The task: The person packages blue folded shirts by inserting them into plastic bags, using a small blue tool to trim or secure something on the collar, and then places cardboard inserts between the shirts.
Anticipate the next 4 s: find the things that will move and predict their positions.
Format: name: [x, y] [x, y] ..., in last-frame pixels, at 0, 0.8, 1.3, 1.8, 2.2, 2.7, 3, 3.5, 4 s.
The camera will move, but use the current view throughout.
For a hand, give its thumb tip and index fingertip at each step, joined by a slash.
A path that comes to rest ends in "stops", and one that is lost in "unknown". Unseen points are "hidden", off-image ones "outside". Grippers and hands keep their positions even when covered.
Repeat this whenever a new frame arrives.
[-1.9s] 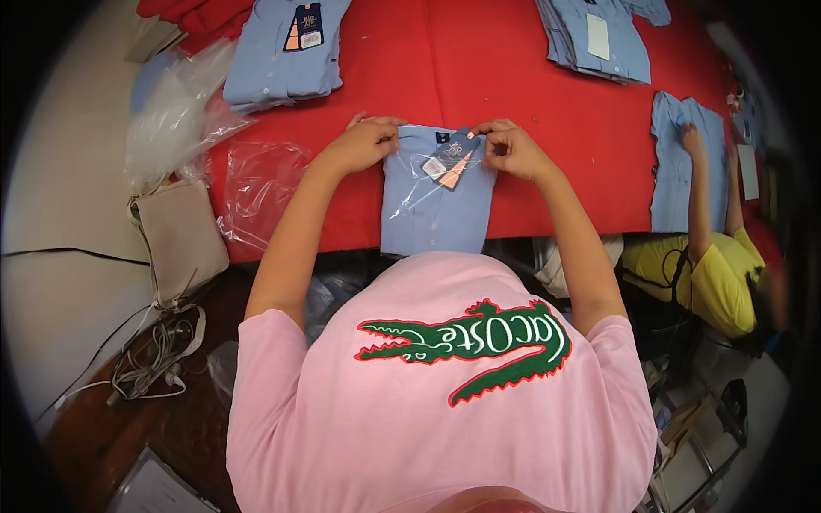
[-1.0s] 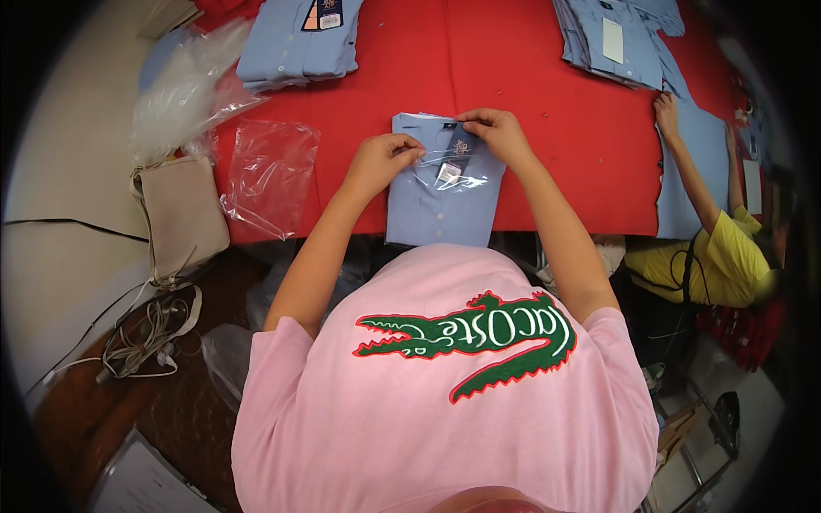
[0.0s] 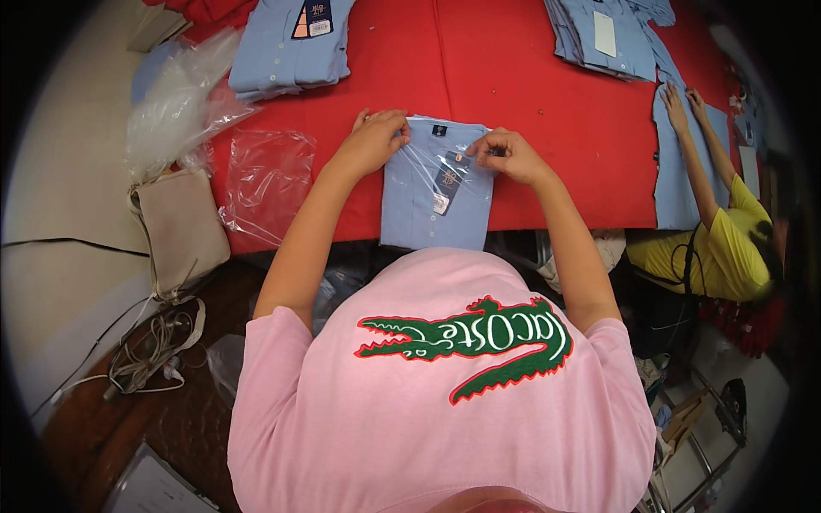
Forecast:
folded blue shirt in clear plastic bag: [437, 183] [475, 99] [459, 113] [460, 129] [452, 131] [450, 114] [452, 116] [467, 128] [468, 142]
left hand: [404, 137]/[401, 134] [408, 54]/[397, 46] [428, 221]/[422, 209] [462, 98]/[463, 68] [454, 116]/[461, 87] [447, 171]/[451, 152] [451, 169]/[443, 164] [488, 201]/[479, 190] [456, 130]/[462, 111]
right hand: [481, 164]/[484, 163] [572, 59]/[573, 53] [521, 216]/[524, 214] [484, 105]/[493, 74] [455, 127]/[469, 90] [497, 186]/[500, 165] [476, 222]/[465, 200] [482, 102]/[494, 82] [486, 94]/[490, 94]

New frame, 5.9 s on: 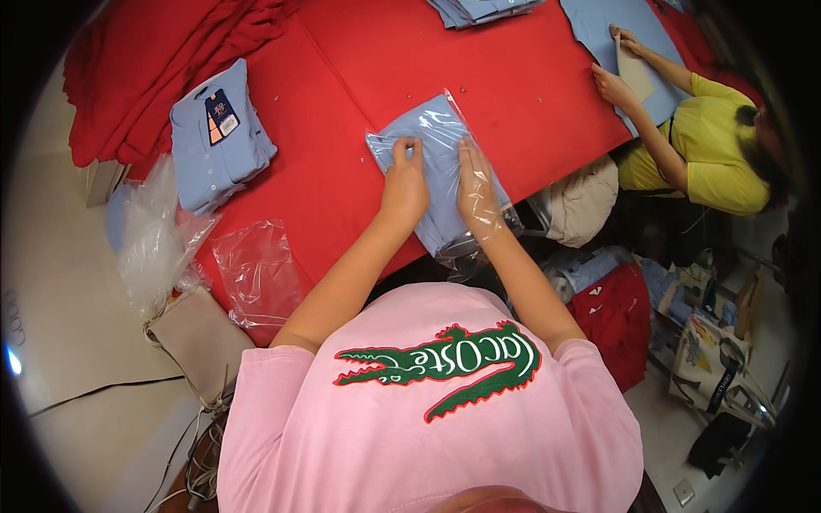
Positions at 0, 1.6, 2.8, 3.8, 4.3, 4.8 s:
folded blue shirt in clear plastic bag: [436, 173] [418, 162] [403, 152] [409, 153] [412, 162] [414, 151]
left hand: [416, 175]/[419, 143] [461, 182]/[454, 145] [414, 240]/[408, 226] [408, 142]/[392, 112] [409, 147]/[394, 118] [407, 192]/[412, 187]
right hand: [462, 173]/[465, 149] [525, 188]/[509, 164] [483, 175]/[472, 177] [410, 137]/[395, 108] [416, 140]/[401, 112] [418, 103]/[410, 70]

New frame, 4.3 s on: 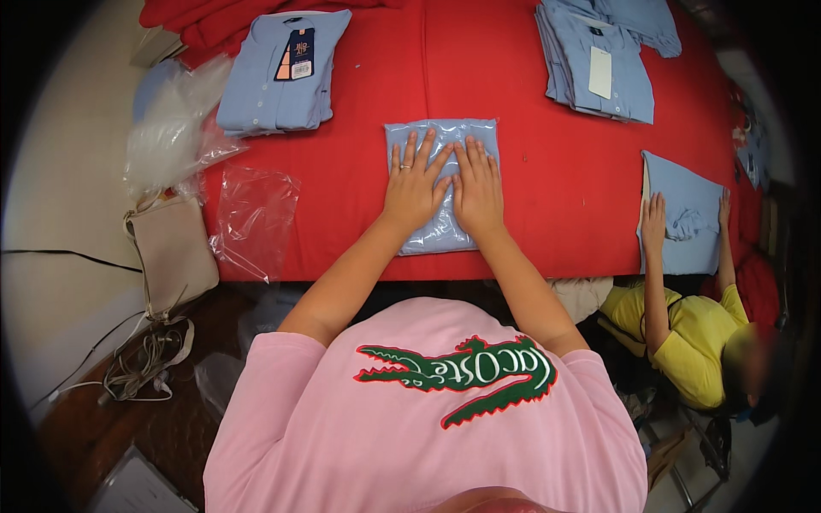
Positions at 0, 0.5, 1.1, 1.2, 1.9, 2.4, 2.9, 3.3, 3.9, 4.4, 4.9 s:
folded blue shirt in clear plastic bag: [443, 186] [448, 180] [446, 162] [437, 165] [458, 173] [211, 123] [157, 101] stops
folded blue shirt with hang tags: [282, 71] [282, 71] [282, 71] [282, 71] [282, 71] [282, 71] [282, 71] [282, 71] [283, 68] [413, 212] [416, 223]
clear plastic bag: [255, 223] [255, 223] [255, 223] [255, 223] [255, 223] [255, 223] [247, 225] [236, 224] [428, 216] [569, 266] [489, 310]
left hand: [449, 177]/[451, 145] [425, 216]/[432, 212] [340, 191]/[403, 179] [355, 204]/[395, 201] [442, 215]/[438, 189] [180, 197]/[174, 170] [246, 186]/[232, 172] [279, 177]/[279, 161] [291, 84]/[290, 86] [429, 248]/[432, 238] [477, 274]/[475, 257]
right hand: [459, 175]/[460, 144] [479, 141]/[490, 107] [530, 261]/[512, 251] [510, 275]/[503, 256] [509, 219]/[494, 221] [446, 194]/[428, 198] [424, 232]/[424, 232] [308, 182]/[315, 155] [499, 270]/[500, 246] [631, 326]/[638, 319] [495, 338]/[495, 334]

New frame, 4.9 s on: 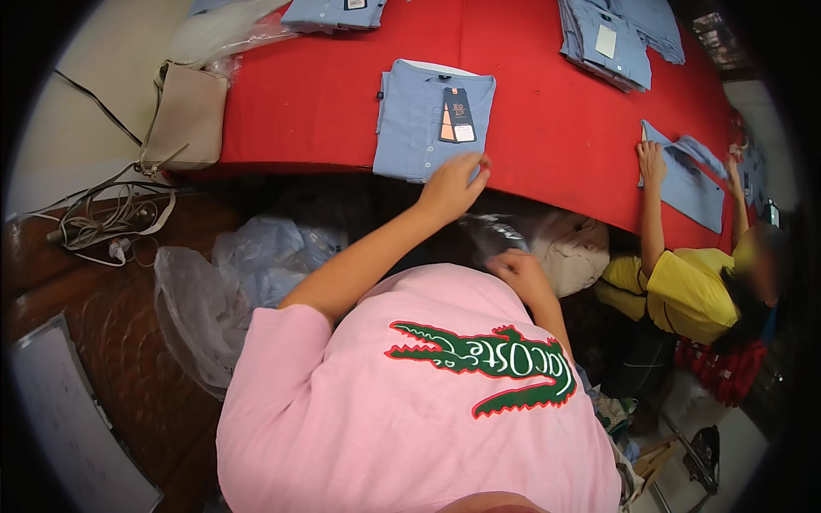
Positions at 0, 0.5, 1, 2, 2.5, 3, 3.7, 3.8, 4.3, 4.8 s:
clear plastic bag: [490, 236] [443, 214] [453, 198] [460, 202] [463, 200] [447, 217] [444, 198] [439, 192] [425, 185] [423, 181]
left hand: [487, 176]/[485, 162] [446, 124]/[454, 113] [428, 209]/[430, 191] [404, 171]/[406, 180] [422, 176]/[436, 189] [408, 201]/[405, 193] [407, 189]/[407, 195] [403, 185]/[403, 187] [368, 169]/[366, 169] [370, 143]/[367, 146]
right hand: [495, 265]/[494, 263] [477, 230]/[472, 226] [477, 194]/[477, 189] [511, 175]/[509, 193] [521, 177]/[511, 181] [484, 190]/[480, 199] [489, 171]/[489, 177] [492, 158]/[491, 162] [466, 158]/[467, 158] [465, 150]/[466, 149]

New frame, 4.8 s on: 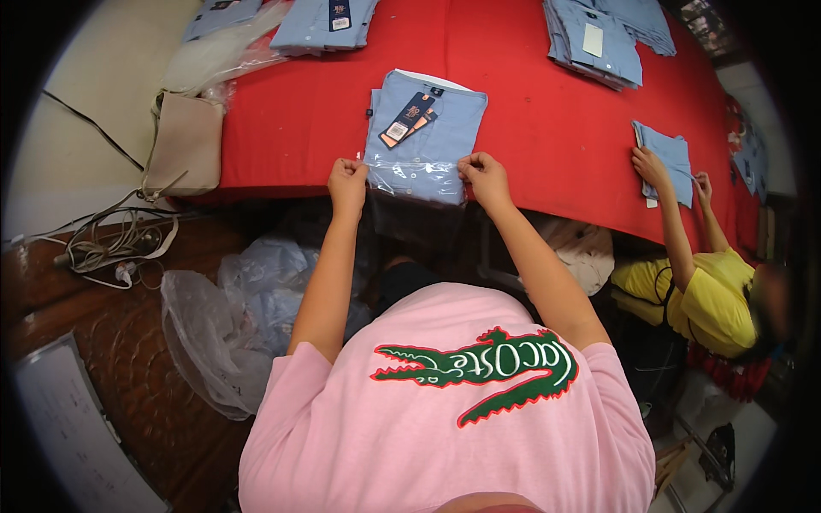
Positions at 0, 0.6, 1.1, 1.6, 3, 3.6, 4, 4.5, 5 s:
clear plastic bag: [416, 198] [414, 199] [417, 178] [430, 170] stops
small blue thread snips: hidden hidden hidden hidden hidden hidden [481, 161] [477, 152] [468, 138]
left hand: [364, 162]/[361, 165] [362, 179]/[357, 178] [366, 154]/[363, 150] [414, 177]/[412, 145] [402, 170]/[405, 140] [406, 171]/[410, 141] [429, 142]/[427, 128] [430, 126]/[424, 128] [430, 118]/[423, 108]
right hand: [459, 163]/[460, 162] [463, 168]/[465, 166] [471, 150]/[473, 153] [477, 135]/[480, 136] unknown

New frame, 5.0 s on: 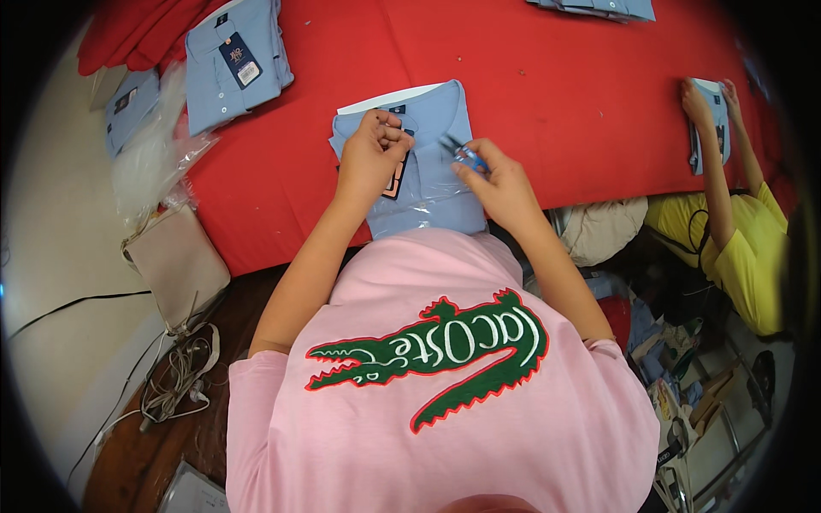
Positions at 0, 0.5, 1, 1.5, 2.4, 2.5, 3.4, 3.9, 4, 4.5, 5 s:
clear plastic bag: [427, 214] [427, 214] [427, 214] [427, 214] [427, 214] [427, 214] [426, 217] [428, 210] [427, 212] [434, 229] [427, 240]
small blue thread snips: [466, 155] [443, 157] [451, 138] [454, 147] [508, 118] [511, 116] [512, 102] stops
left hand: [412, 141]/[399, 127] [412, 145]/[397, 135] [307, 286]/[303, 269] [435, 157]/[431, 150] [410, 164]/[394, 135] [406, 166]/[387, 132] [382, 224]/[380, 207] [324, 115]/[324, 118] [317, 100]/[314, 101] [416, 233]/[414, 200] [386, 231]/[389, 222]
right hand: [461, 166]/[467, 159] [440, 165]/[446, 151] [448, 148]/[451, 131] [448, 154]/[449, 140] [490, 126]/[497, 108] [500, 124]/[509, 103] [476, 188]/[481, 181] [477, 176]/[480, 168] [474, 174]/[478, 167] [487, 201]/[481, 195] [470, 212]/[461, 189]

